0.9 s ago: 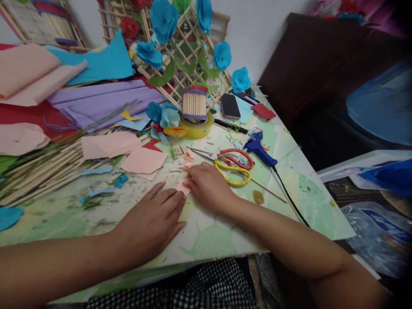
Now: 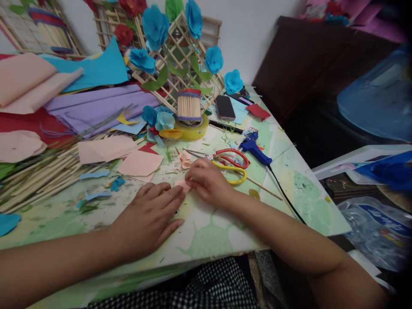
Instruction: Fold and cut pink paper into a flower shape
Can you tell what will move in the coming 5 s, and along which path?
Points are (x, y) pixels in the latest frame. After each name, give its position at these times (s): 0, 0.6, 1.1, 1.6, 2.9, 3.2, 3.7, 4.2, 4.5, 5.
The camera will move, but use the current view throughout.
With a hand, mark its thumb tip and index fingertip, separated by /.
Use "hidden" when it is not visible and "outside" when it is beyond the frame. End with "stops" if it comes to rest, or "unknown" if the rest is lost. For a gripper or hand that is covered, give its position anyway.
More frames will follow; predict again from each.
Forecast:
small folded pink paper: (183, 186) (181, 184) (180, 189) (179, 192) (177, 192) (176, 192) (179, 190) (179, 191) (178, 180) (175, 190)
left hand: (180, 218)/(185, 196) (182, 195)/(181, 196) (174, 198)/(176, 200) (176, 209)/(179, 204) (178, 218)/(180, 204) (177, 217)/(179, 203) (176, 216)/(178, 205) (173, 201)/(180, 197) (176, 190)/(172, 188) (172, 193)/(171, 194)
right hand: (189, 180)/(184, 180) (184, 187)/(183, 188) (186, 191)/(188, 194) (182, 199)/(183, 199) (182, 186)/(184, 189) (182, 186)/(184, 187) (187, 180)/(184, 180) (179, 192)/(183, 191) (180, 184)/(186, 184) (176, 195)/(177, 193)

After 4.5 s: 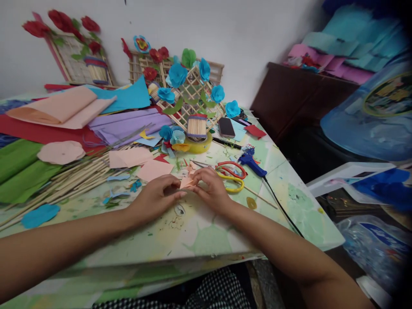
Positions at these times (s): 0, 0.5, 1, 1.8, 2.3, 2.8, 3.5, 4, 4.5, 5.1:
small folded pink paper: (187, 184) (183, 193) (183, 198) (183, 196) (184, 196) (184, 196) (187, 186) (194, 180) (182, 163) (174, 155)
red and yellow handled scissors: (223, 172) (223, 172) (223, 172) (223, 172) (223, 172) (223, 172) hidden hidden (217, 171) (214, 164)
left hand: (185, 192)/(181, 191) (181, 195)/(179, 197) (181, 205)/(180, 205) (182, 209)/(181, 206) (182, 211)/(183, 202) (181, 209)/(182, 206) (184, 193)/(182, 197) (197, 187)/(193, 192) (185, 165)/(183, 170) (176, 160)/(177, 158)
right hand: (188, 187)/(194, 187) (184, 197)/(185, 196) (185, 197)/(185, 198) (184, 191)/(188, 194) (185, 191)/(188, 193) (187, 188)/(188, 190) (195, 191)/(184, 174) (196, 182)/(193, 180) (223, 170)/(226, 166) (221, 174)/(223, 160)

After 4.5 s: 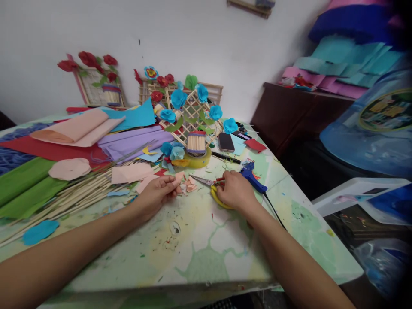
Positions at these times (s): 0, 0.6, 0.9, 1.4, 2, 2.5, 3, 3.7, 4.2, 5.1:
small folded pink paper: (179, 179) (172, 171) (172, 170) (173, 175) (176, 178) (177, 177) (176, 179) (172, 180) (171, 183) (173, 180)
red and yellow handled scissors: (215, 186) (212, 180) (207, 180) (202, 194) (201, 196) (200, 196) (200, 197) (200, 200) (200, 202) (204, 193)
left hand: (182, 181)/(179, 186) (173, 176)/(174, 175) (174, 176)/(175, 175) (176, 182)/(177, 177) (181, 185)/(180, 181) (181, 185)/(181, 182) (180, 184)/(179, 184) (178, 186)/(178, 186) (176, 190)/(173, 191) (176, 180)/(175, 180)
right hand: (221, 185)/(224, 182) (219, 190)/(220, 176) (209, 192)/(210, 170) (196, 204)/(203, 183) (194, 207)/(201, 188) (194, 206)/(201, 192) (193, 209)/(200, 191) (193, 210)/(197, 199) (194, 211)/(201, 204) (196, 200)/(205, 195)

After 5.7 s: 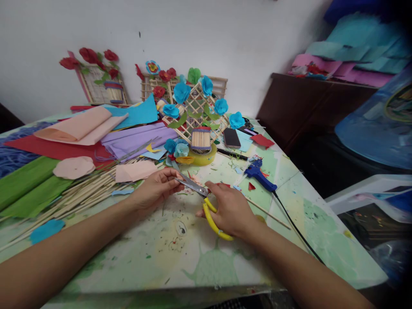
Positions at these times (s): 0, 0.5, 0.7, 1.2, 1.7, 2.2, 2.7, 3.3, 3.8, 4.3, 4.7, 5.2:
left hand: (183, 182)/(180, 178) (185, 184)/(183, 181) (185, 183)/(184, 181) (186, 184)/(185, 184) (185, 186)/(182, 186) (184, 188)/(182, 188) (182, 179)/(180, 179) (182, 179)/(180, 178) (185, 186)/(180, 180) (184, 188)/(182, 182) stops
right hand: (196, 211)/(205, 185) (197, 212)/(205, 188) (199, 210)/(205, 188) (201, 209)/(204, 189) (203, 210)/(203, 190) (200, 211)/(203, 193) (203, 200)/(209, 194) (199, 209)/(205, 185) (200, 209)/(204, 186) (198, 210)/(203, 186) (200, 211)/(203, 188) (201, 210)/(203, 190)

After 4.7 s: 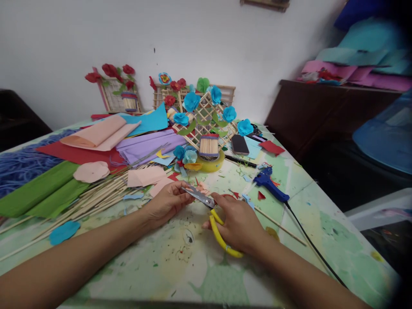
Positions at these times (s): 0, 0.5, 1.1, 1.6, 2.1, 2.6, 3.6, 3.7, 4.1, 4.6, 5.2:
left hand: (193, 194)/(192, 189) (193, 193)/(191, 191) (193, 194)/(191, 193) (190, 184)/(188, 182) (192, 190)/(190, 186) (194, 192)/(193, 188) (186, 184)/(186, 179) (187, 185)/(186, 179) (190, 187)/(188, 183) (191, 189)/(191, 185) (192, 190)/(191, 186)
right hand: (208, 220)/(210, 196) (209, 219)/(211, 198) (209, 219)/(212, 205) (212, 208)/(216, 201) (210, 211)/(214, 202) (210, 211)/(214, 195) (211, 210)/(216, 194) (210, 212)/(216, 192) (209, 213)/(215, 191) stops

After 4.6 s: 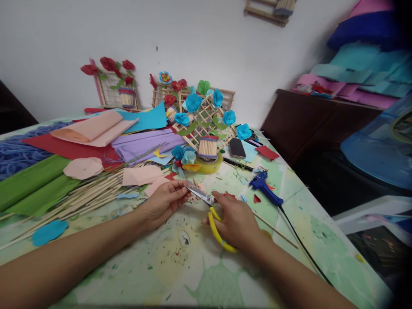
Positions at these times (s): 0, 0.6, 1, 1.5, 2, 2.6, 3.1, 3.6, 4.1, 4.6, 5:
small folded pink paper: (188, 186) (189, 187) (188, 188) (189, 188) (191, 190) (190, 195) (195, 201) (196, 204) (199, 202) (193, 209) (195, 198)
red and yellow handled scissors: (212, 203) (213, 203) (212, 203) (212, 204) (226, 193) (237, 200) stops
left hand: (191, 190)/(190, 186) (191, 191)/(190, 187) (191, 191)/(190, 188) (191, 192)/(192, 189) (190, 189)/(191, 186) (194, 192)/(195, 194) (197, 198)/(199, 199) (198, 204)/(200, 193) (197, 201)/(202, 202) (197, 201)/(189, 215) (196, 199)/(190, 211)
right hand: (207, 215)/(212, 194) (208, 215)/(211, 195) (207, 215)/(210, 196) (207, 216)/(210, 198) (225, 202)/(229, 187) (194, 201)/(201, 191) (200, 201)/(197, 205) (201, 202)/(201, 209) (205, 197)/(207, 210) (192, 214)/(193, 217) (199, 205)/(201, 213)

